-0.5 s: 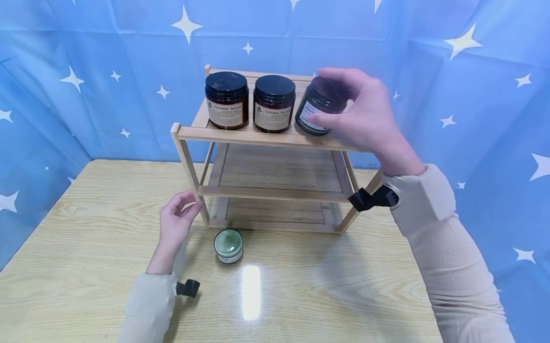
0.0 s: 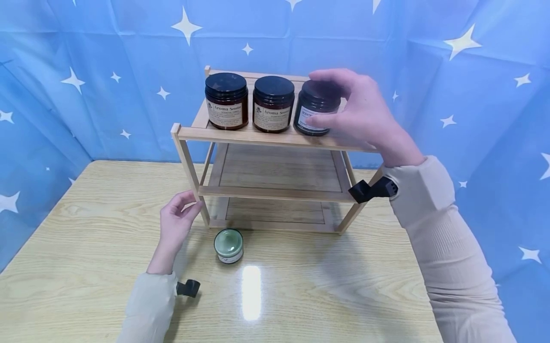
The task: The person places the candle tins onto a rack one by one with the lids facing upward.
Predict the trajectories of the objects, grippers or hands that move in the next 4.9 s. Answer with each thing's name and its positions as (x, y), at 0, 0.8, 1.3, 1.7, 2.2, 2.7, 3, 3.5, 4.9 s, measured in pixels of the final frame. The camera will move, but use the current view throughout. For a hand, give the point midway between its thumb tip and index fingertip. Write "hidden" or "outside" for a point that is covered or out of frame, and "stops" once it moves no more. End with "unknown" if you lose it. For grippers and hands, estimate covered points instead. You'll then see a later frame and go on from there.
right hand: (315, 100) (331, 99) (346, 121) (331, 161) (302, 202) (275, 229) (265, 236) (252, 242) (237, 249)

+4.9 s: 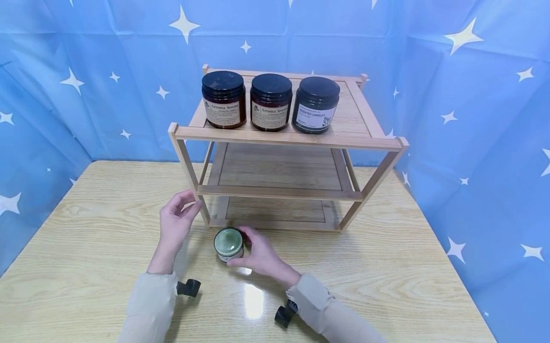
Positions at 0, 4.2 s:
green candle jar with black lid and white label: (229, 245) (361, 190)
right hand: (237, 248) (367, 190)

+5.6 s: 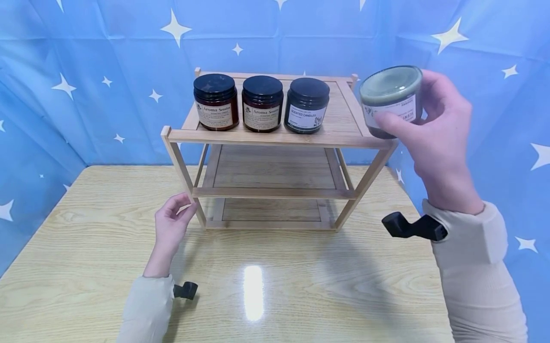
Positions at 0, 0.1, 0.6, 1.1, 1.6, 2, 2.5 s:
green candle jar with black lid and white label: (392, 101) (390, 99) (381, 100) (377, 99) (377, 99) (361, 109) (354, 105)
right hand: (395, 96) (394, 93) (385, 98) (382, 96) (384, 91) (371, 103) (356, 95)

